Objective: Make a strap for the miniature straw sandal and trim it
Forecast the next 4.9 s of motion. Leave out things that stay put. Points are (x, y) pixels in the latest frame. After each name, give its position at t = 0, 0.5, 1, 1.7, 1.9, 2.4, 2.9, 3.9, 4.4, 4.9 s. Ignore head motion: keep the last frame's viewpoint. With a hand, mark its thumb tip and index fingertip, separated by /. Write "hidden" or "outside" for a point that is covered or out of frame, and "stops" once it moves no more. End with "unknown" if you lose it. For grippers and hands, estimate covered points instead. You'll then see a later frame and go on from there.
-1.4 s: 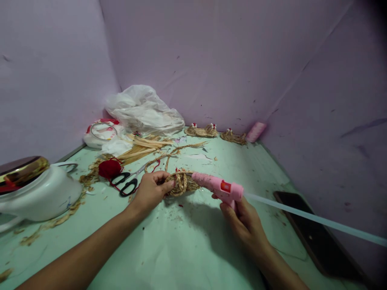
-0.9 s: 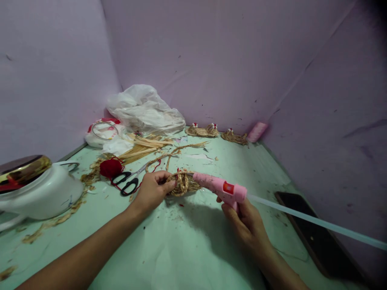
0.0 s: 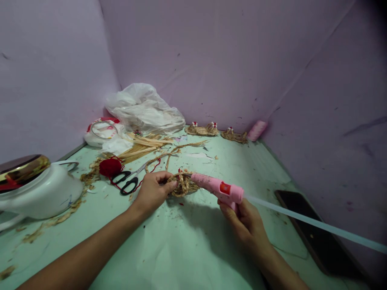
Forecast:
pink hot glue gun: (221, 191) (219, 191) (220, 190) (226, 190) (222, 194) (220, 193) (219, 192) (216, 189) (230, 193) hidden
right hand: (222, 204)/(221, 208) (222, 206)/(226, 216) (222, 204)/(222, 213) (225, 206)/(222, 208) (223, 211)/(221, 216) (221, 209)/(224, 220) (219, 208)/(218, 212) (215, 206)/(208, 209) (226, 210)/(222, 195) unknown

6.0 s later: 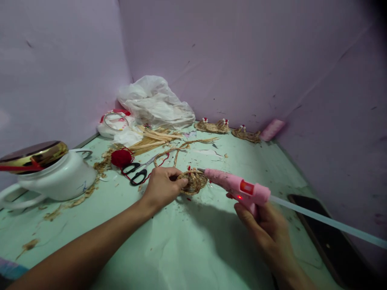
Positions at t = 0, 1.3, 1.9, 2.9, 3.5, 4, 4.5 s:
pink hot glue gun: hidden (229, 188) (247, 180) (231, 188) (252, 174) (247, 178) (247, 178)
miniature straw sandal with braided straps: (193, 182) (192, 183) (196, 181) (195, 183) (199, 187) (195, 202) (197, 190)
left hand: (185, 181)/(186, 183) (188, 181)/(187, 182) (190, 180)/(184, 182) (190, 180)/(185, 181) (193, 183)/(185, 186) (192, 192)/(188, 192) (221, 183)/(210, 180)

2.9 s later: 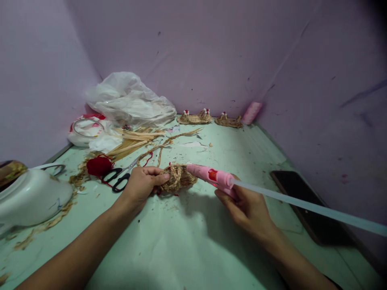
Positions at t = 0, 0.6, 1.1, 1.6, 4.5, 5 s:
pink hot glue gun: (214, 177) (234, 159) (231, 164) stops
miniature straw sandal with braided straps: (178, 179) (182, 182) (178, 198) (178, 186) (199, 187) (199, 186)
left hand: (173, 177)/(168, 179) (175, 179)/(167, 183) (173, 189)/(170, 189) (198, 175)/(190, 173) (176, 188)/(179, 189) (178, 188)/(180, 189)
right hand: (219, 193)/(217, 196) (236, 164)/(233, 171) (222, 178)/(219, 173) (192, 181)/(185, 169) unknown

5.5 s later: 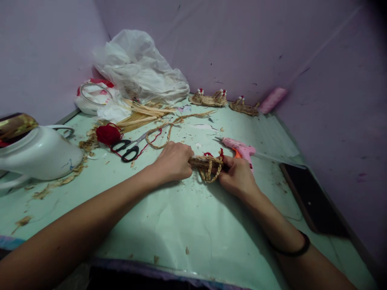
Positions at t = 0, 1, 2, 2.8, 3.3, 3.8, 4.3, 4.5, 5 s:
miniature straw sandal with braided straps: (206, 167) (207, 166) (208, 149) (201, 169) (201, 166) (203, 152) (200, 154) (198, 150) (189, 137)
left hand: (185, 164)/(187, 166) (185, 164)/(187, 165) (213, 171)/(208, 165) (201, 162)/(198, 160) (200, 153)/(196, 158) (187, 151)/(185, 147) (185, 154)/(191, 154) (183, 150)/(187, 152) (173, 144)/(179, 144)

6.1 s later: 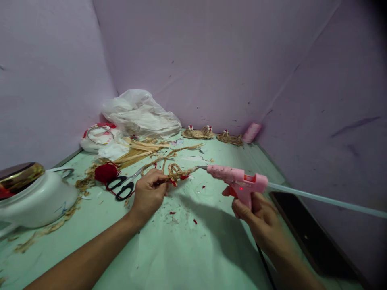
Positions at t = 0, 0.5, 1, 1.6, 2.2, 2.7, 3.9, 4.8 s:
pink hot glue gun: (239, 180) (226, 189) (224, 191) (223, 195) (223, 194) (222, 194) hidden (218, 197)
left hand: (166, 182)/(171, 185) (167, 185)/(172, 185) (168, 185)/(173, 187) (172, 186)/(171, 191) (170, 186)/(172, 189) (171, 186)/(174, 189) (172, 186)/(177, 188) (173, 187)/(179, 188)
right hand: (234, 200)/(227, 194) (224, 207)/(219, 200) (222, 209)/(220, 207) (221, 208)/(220, 209) (228, 208)/(216, 203) (226, 207)/(220, 207) unknown

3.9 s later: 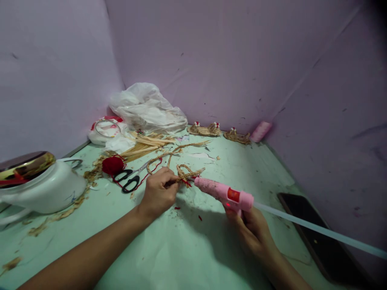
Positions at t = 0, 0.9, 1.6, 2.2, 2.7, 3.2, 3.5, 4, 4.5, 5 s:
pink hot glue gun: hidden (227, 195) (236, 194) (256, 171) (226, 166) (231, 167) (235, 167) (230, 180) (224, 184) (223, 185)
miniature straw sandal with braided straps: (187, 175) (187, 176) (184, 175) (189, 178) (197, 178) (195, 176) (190, 172) (184, 172) stops
left hand: (178, 181)/(183, 184) (179, 182)/(186, 184) (177, 181)/(180, 182) (186, 184)/(190, 182) (192, 188)/(196, 191) (191, 182)/(195, 181) (188, 177)/(191, 177) (178, 169)/(183, 167) (179, 170)/(182, 171) (179, 170)/(183, 173)

